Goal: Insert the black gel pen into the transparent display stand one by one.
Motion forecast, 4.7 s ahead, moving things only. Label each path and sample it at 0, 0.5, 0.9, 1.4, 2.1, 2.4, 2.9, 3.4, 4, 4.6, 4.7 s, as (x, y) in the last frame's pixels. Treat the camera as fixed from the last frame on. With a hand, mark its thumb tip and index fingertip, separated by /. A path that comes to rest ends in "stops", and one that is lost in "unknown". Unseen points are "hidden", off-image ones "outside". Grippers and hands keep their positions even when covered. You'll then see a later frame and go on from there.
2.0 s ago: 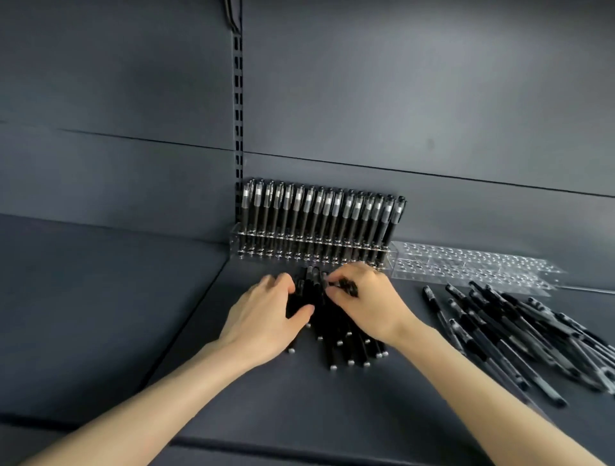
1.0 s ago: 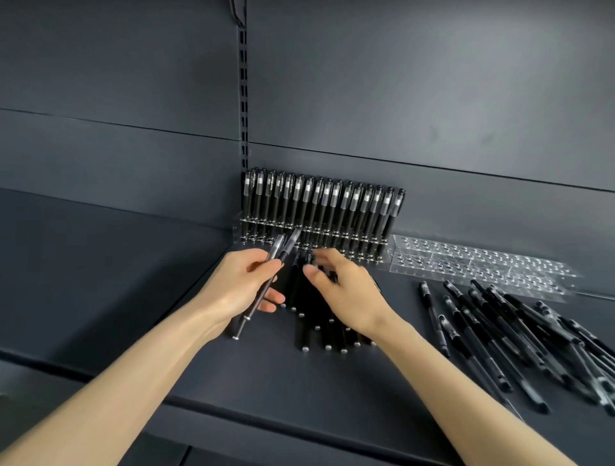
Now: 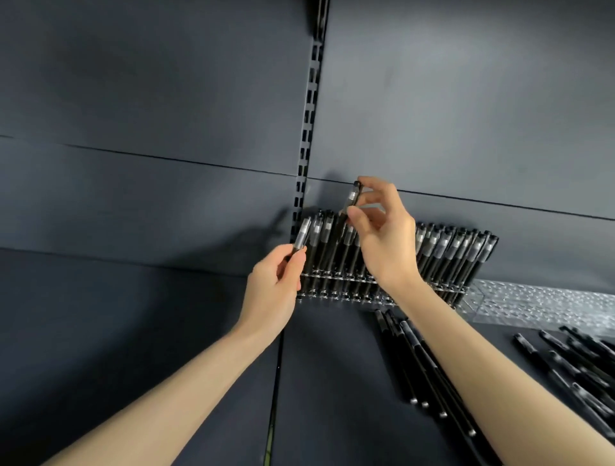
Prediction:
black gel pen: (340, 231) (325, 251) (321, 255) stops
black gel pen: (289, 259) (286, 262) (286, 262) (325, 270) (350, 233) (339, 248) (334, 254) stops
black gel pen: hidden hidden hidden hidden hidden hidden hidden hidden hidden (390, 357) (390, 344)
black gel pen: hidden hidden hidden hidden hidden hidden hidden hidden hidden (397, 363) (396, 349)
left hand: (301, 249)/(311, 257) (290, 252)/(303, 257) (291, 255)/(301, 266) (321, 275)/(335, 280) (320, 278)/(298, 253) (317, 273)/(300, 257) (317, 269)/(298, 253) (336, 294)/(307, 278) (440, 364)/(384, 339) (399, 346)/(398, 375) (406, 346)/(398, 362)
right hand: (352, 207)/(358, 180) (337, 230)/(337, 208) (334, 236)/(331, 217) (330, 247)/(337, 223) (361, 211)/(371, 188) (348, 226)/(351, 203) (346, 239)/(343, 214) (382, 263)/(378, 254) (447, 360)/(432, 333) (447, 356)/(433, 322) (455, 347)/(439, 317)

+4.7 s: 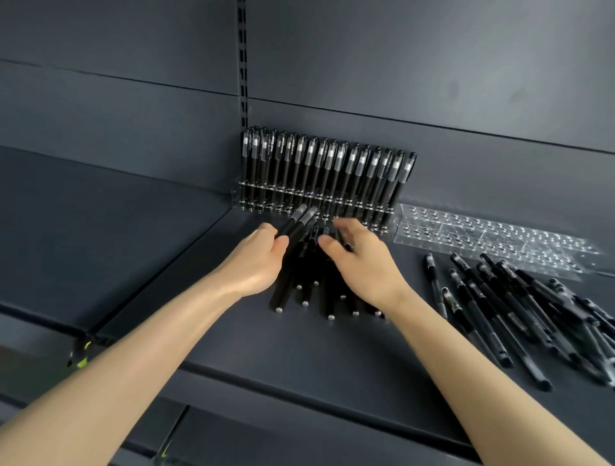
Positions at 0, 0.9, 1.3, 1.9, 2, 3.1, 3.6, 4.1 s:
black gel pen: (288, 237) (275, 148) (281, 146) (273, 167) stops
black gel pen: (279, 234) (244, 157) (239, 161) (242, 165) (241, 165) (282, 144) (283, 161) (284, 171)
left hand: (285, 232)/(282, 246) (238, 162)/(243, 173) (231, 165)/(237, 177) (236, 170)/(238, 183) (236, 169)/(236, 183) (252, 183)/(237, 162) (263, 183)/(242, 170) (262, 183)/(242, 169)
right hand: (320, 234)/(328, 217) (275, 122)/(288, 101) (277, 121)/(292, 103) (275, 143)/(282, 122) (276, 143)/(282, 124) (290, 120)/(296, 99) (284, 137)/(290, 120) (288, 153)/(287, 134)

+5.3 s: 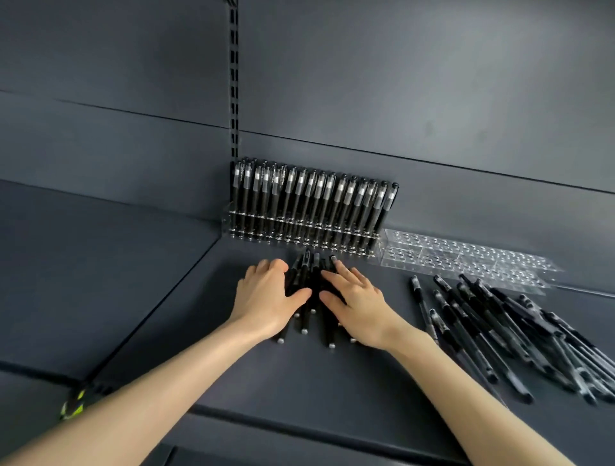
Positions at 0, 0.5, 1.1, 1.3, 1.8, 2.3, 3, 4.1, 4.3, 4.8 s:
black gel pen: hidden (287, 294) (293, 255) (306, 235) (298, 192) (293, 178) (285, 201) stops
black gel pen: hidden (278, 298) (271, 280) (282, 258) (272, 221) (254, 202) (251, 206) (276, 217) (278, 214) (307, 181)
left hand: (310, 282)/(287, 259) (296, 289)/(273, 286) (283, 269)/(288, 279) (293, 257)/(301, 252) (281, 218)/(281, 217) (250, 195)/(261, 201) (247, 202)/(254, 207) (271, 221)/(275, 218) (270, 225)/(274, 226) (266, 244)/(269, 223)
right hand: (320, 290)/(319, 265) (312, 289)/(319, 262) (316, 266)/(319, 244) (315, 221)/(319, 214) (306, 177)/(317, 160) (301, 157)/(308, 136) (290, 180)/(294, 160) (279, 199)/(285, 182) (287, 199)/(290, 176) (313, 162)/(321, 140)

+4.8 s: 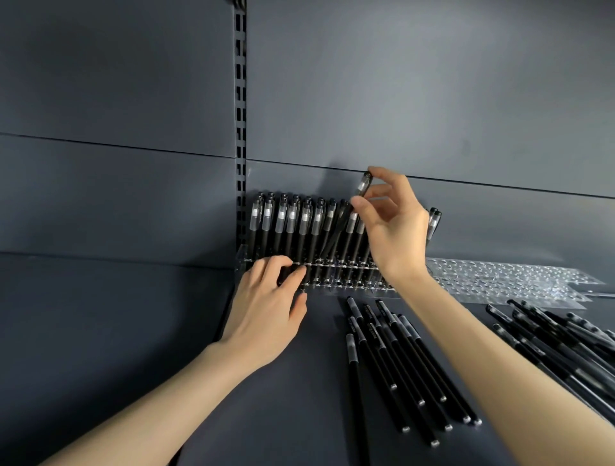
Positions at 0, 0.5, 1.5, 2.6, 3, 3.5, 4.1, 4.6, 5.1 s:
black gel pen: (346, 217) (327, 242) stops
black gel pen: hidden hidden hidden (331, 336) (351, 296) (345, 250) (358, 220) (339, 240) (336, 245)
black gel pen: hidden hidden hidden (333, 368) (335, 352) (335, 247) (308, 246) stops
left hand: (300, 297)/(298, 270) (303, 298)/(297, 267) (365, 329)/(339, 314) (363, 340)/(349, 359) (371, 292)/(394, 305) (339, 262)/(352, 269) (307, 252)/(310, 265) (304, 252)/(310, 265) (303, 256)/(312, 265)
right hand: (355, 195)/(367, 170) (333, 219)/(337, 196) (370, 288)/(365, 282) (391, 346)/(376, 315) (380, 287)/(371, 278) (363, 227)/(367, 213) (365, 198)/(386, 177) (350, 215)/(351, 197) (351, 227)/(347, 206)

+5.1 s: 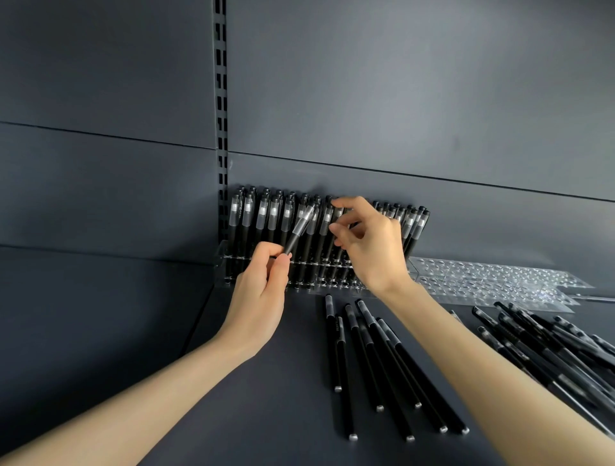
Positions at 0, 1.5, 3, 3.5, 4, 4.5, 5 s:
black gel pen: (288, 246) (332, 244) stops
black gel pen: hidden hidden (343, 318) (374, 236) (351, 237) (345, 245) (345, 247)
black gel pen: hidden hidden (364, 341) (328, 265) (324, 262) (324, 262) (341, 271)
left hand: (283, 254)/(291, 263) (303, 299)/(297, 268) (359, 311)/(348, 327) (317, 262)/(322, 274) (314, 268)/(322, 272) (313, 267)/(323, 273) (330, 278)/(335, 278)
right hand: (335, 224)/(331, 202) (340, 224)/(338, 204) (366, 300)/(359, 284) (388, 205)/(399, 183) (360, 211)/(364, 188) (359, 219)/(358, 199) (351, 236)/(354, 218)

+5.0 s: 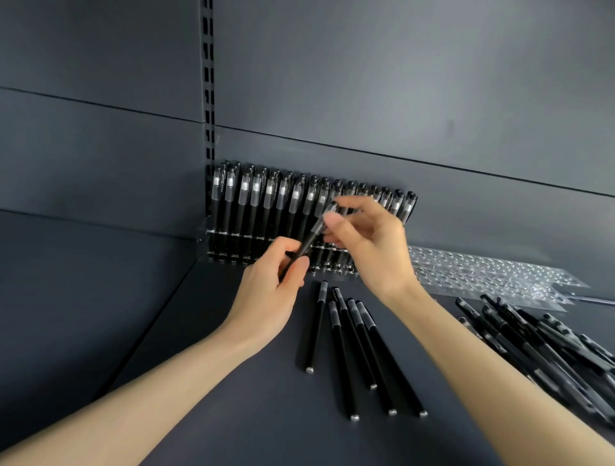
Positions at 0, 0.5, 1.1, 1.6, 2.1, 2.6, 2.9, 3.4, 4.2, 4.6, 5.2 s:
black gel pen: (307, 244) (359, 217) (341, 227) (340, 231) (347, 230) stops
black gel pen: (343, 361) (343, 361) (343, 361) (343, 361) (343, 361) (305, 330) (350, 304) (388, 204) (355, 231) stops
black gel pen: (316, 328) (316, 328) (316, 328) (316, 328) (316, 328) (294, 314) (332, 287) (330, 236) (316, 231) (354, 243) (392, 213)
left hand: (305, 256)/(310, 256) (307, 263)/(300, 238) (308, 275)/(302, 232) (311, 274)/(300, 235) (347, 324)/(314, 301) (310, 300)/(284, 313) (344, 280)/(344, 298) (328, 235)/(337, 247) (318, 233)/(321, 249) (345, 255)/(357, 259) (338, 274)/(332, 243)
right hand: (329, 215)/(334, 197) (369, 194)/(387, 174) (351, 204)/(355, 179) (356, 214)/(351, 183) (339, 309)/(349, 291) (331, 292)/(340, 283) (347, 260)/(351, 244) (393, 189)/(409, 158) (368, 214)/(364, 191) (362, 220)/(377, 199) (404, 188)/(421, 168)

